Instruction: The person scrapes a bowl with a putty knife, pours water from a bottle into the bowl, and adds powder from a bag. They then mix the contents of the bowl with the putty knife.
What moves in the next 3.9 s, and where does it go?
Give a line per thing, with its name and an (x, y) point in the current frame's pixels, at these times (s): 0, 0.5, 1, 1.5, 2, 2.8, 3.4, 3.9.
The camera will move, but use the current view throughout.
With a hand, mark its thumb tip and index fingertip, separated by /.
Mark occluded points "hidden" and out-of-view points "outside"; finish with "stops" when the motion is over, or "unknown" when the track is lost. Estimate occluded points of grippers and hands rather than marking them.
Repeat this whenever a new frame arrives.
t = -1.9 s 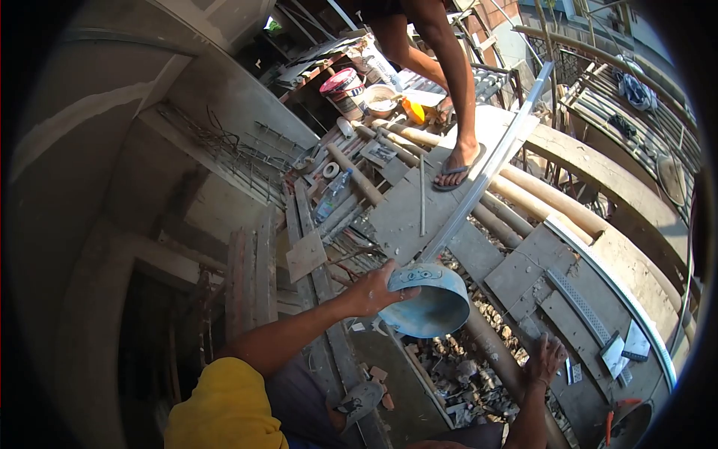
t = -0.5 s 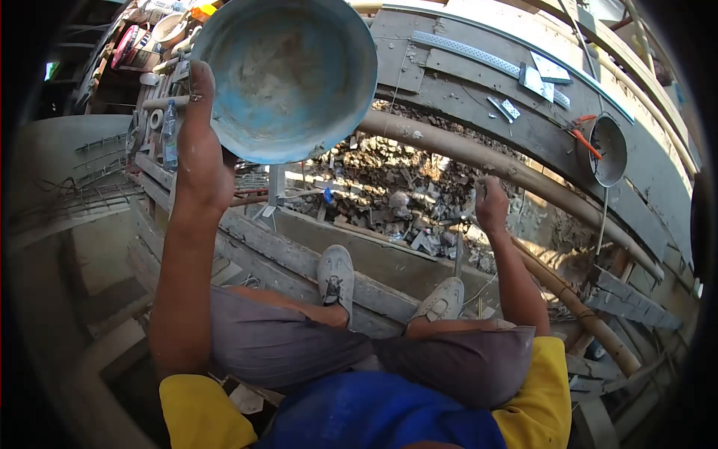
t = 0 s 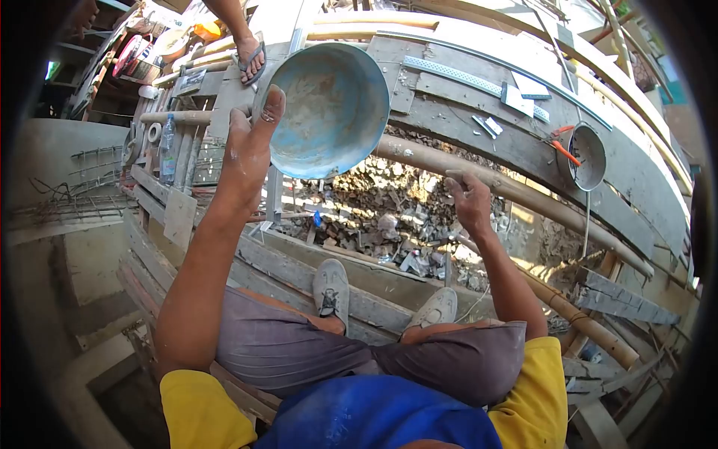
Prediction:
light blue plastic bowl: (323, 110) (344, 115) (350, 89) (302, 148) (276, 180) (337, 133) (371, 133) (378, 125)
wide metal putty knife with black grip: (517, 100) (517, 100) (517, 100) (517, 100) (518, 99) (497, 78) (420, 111) (416, 121)
left hand: (274, 94)/(264, 99) (318, 110)/(286, 107) (324, 96)/(281, 88) (266, 150)/(238, 143) (242, 193)/(212, 179) (299, 115)/(279, 124) (383, 110)/(309, 99) (356, 90)/(314, 103)
right hand: (450, 182)/(449, 173) (385, 178)/(402, 119) (422, 196)/(420, 186) (527, 138)/(532, 125) (520, 121)/(517, 112) (511, 98)/(512, 87) (416, 133)/(416, 128) (427, 142)/(426, 121)

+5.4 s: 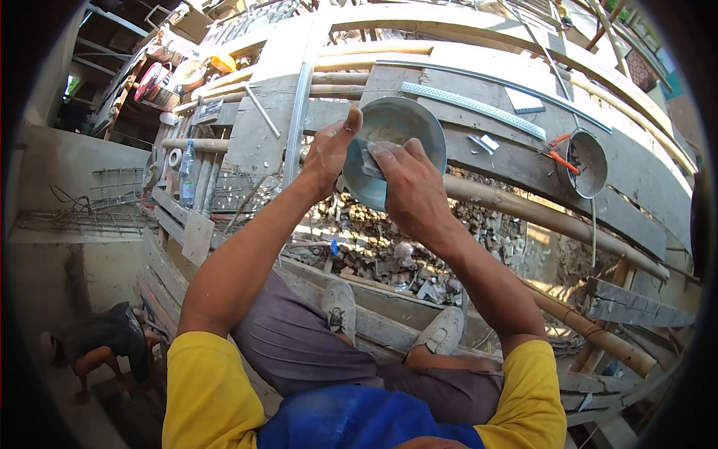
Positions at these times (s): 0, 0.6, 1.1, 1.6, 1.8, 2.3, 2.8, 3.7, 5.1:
light blue plastic bowl: (395, 146) (379, 165) (405, 111) (382, 126) (386, 130) (390, 119) (385, 102) (385, 106) (383, 92)
wide metal putty knife with black grip: (374, 159) (408, 146) (444, 136) (433, 127) (443, 126) (406, 161) (420, 137) (433, 130) (428, 131)
left hand: (353, 108)/(373, 126) (353, 111)/(367, 137) (367, 134)/(365, 125) (370, 122)/(347, 113) (386, 136)/(345, 115) (387, 141)/(352, 105) (370, 123)/(338, 88) (383, 132)/(343, 97) (383, 128)/(334, 91)
right hand: (387, 173)/(377, 148) (413, 158)/(404, 148) (450, 132)/(447, 131) (436, 138)/(441, 137) (447, 135)/(450, 132) (403, 161)/(400, 161) (415, 147)/(415, 155) (434, 143)/(438, 150) (423, 144)/(426, 148)

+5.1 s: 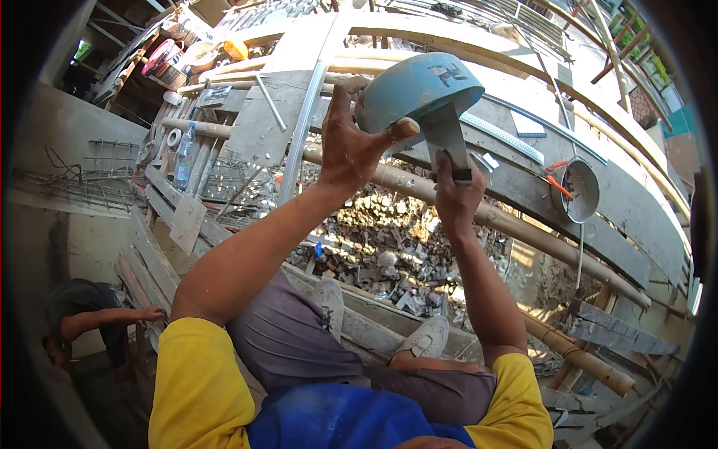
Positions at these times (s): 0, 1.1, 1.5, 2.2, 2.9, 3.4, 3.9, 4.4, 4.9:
light blue plastic bowl: (418, 98) (418, 92) (419, 87) (428, 106) (409, 87) (386, 68) (433, 98) (419, 94) (423, 108)
wide metal putty knife with black grip: (445, 141) (438, 153) (438, 151) (463, 135) (414, 153) (389, 184) (401, 170) (438, 142) (442, 148)
left hand: (418, 130)/(368, 90) (393, 121)/(358, 84) (384, 121)/(353, 82) (400, 127)/(385, 94) (357, 104)/(365, 74) (331, 78)/(335, 69) (403, 132)/(376, 84) (362, 111)/(366, 81) (388, 116)/(372, 97)
right hand: (439, 152)/(440, 157) (427, 155)/(422, 158) (428, 156)/(426, 153) (461, 144)/(465, 143) (408, 170)/(405, 165) (397, 201)/(397, 178) (405, 164)/(393, 159) (439, 146)/(428, 145) (438, 149)/(432, 155)

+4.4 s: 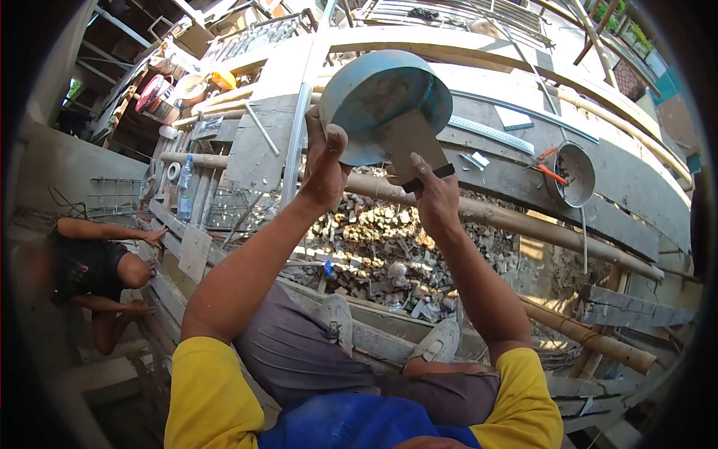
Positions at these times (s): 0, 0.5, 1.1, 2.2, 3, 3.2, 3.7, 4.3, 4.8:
light blue plastic bowl: (385, 107) (392, 119) (378, 105) (320, 76) (364, 112) (385, 123) (364, 109) (367, 107) (361, 124)
wide metal putty knife with black grip: (414, 149) (420, 154) (388, 160) (372, 204) (411, 156) (416, 152) (383, 165) (387, 169) (432, 151)
left hand: (330, 132)/(336, 102) (358, 133)/(344, 116) (337, 108)/(329, 101) (279, 88)/(290, 92) (344, 130)/(315, 112) (368, 150)/(335, 119) (326, 108)/(302, 119) (359, 133)/(320, 111) (316, 106)/(314, 126)
right hand: (415, 153)/(406, 154) (416, 156)/(412, 163) (377, 186)/(377, 170) (388, 219)/(378, 193) (399, 176)/(401, 173) (409, 157)/(407, 167) (384, 185)/(380, 162) (396, 192)/(390, 169) (429, 166)/(432, 167)

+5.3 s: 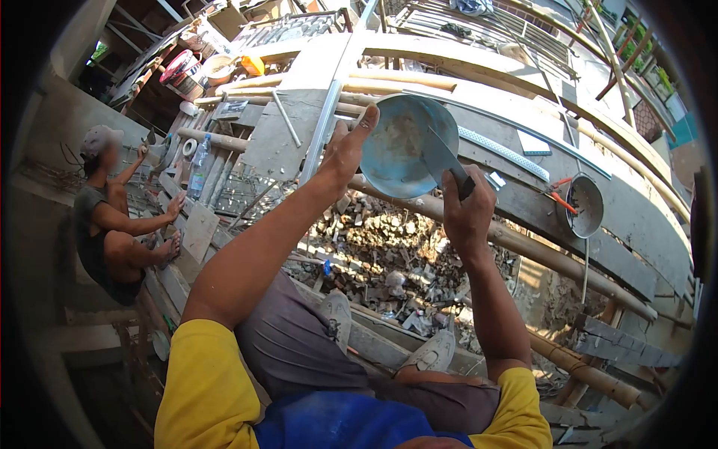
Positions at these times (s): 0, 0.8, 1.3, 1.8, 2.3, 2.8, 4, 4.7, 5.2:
light blue plastic bowl: (407, 146) (389, 135) (374, 134) (355, 144) (391, 175) (386, 186) (226, 369) (280, 439) outside
wide metal putty knife with black grip: (445, 163) (408, 184) (466, 185) (524, 162) stops
left hand: (368, 110)/(363, 124) (372, 111)/(344, 121) (357, 112)/(334, 122) (333, 122)/(315, 131) (398, 167)/(365, 153) (390, 186)/(361, 172) (197, 367)/(190, 362) (251, 448)/(221, 421) outside/(235, 439)
right hand: (447, 173)/(450, 174) (424, 199)/(416, 175) (469, 186)/(467, 184) (529, 180)/(521, 182) (477, 225)/(480, 233) (479, 370)/(482, 373) outside outside outside

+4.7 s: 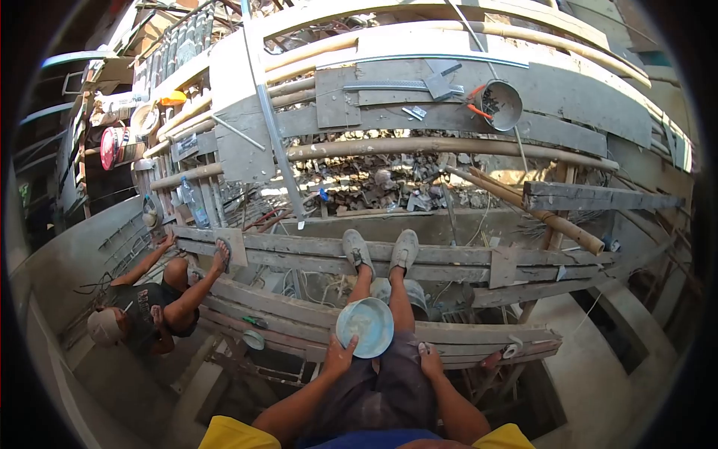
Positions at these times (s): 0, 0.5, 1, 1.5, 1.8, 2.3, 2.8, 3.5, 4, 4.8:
light blue plastic bowl: (365, 328) (376, 329) (378, 327) (381, 326) (381, 325) (380, 323) (375, 322) (367, 318) (362, 318) (358, 319)
left hand: (357, 338)/(338, 338) (369, 340)/(349, 339) (371, 338)/(347, 335) (373, 338)/(348, 334) (372, 335)/(351, 335) (370, 334)/(348, 333) (365, 331)/(345, 324) (355, 327)/(337, 320) (348, 326)/(329, 319) (346, 328)/(326, 318)
right hand: (419, 345)/(426, 343) (418, 369)/(412, 373) (417, 361)/(419, 359) (442, 393)/(437, 392) (441, 394)/(436, 389) (431, 388)/(428, 381) (427, 379)/(423, 371) (420, 385)/(416, 377) (417, 389)/(413, 382) (409, 397)/(406, 391)

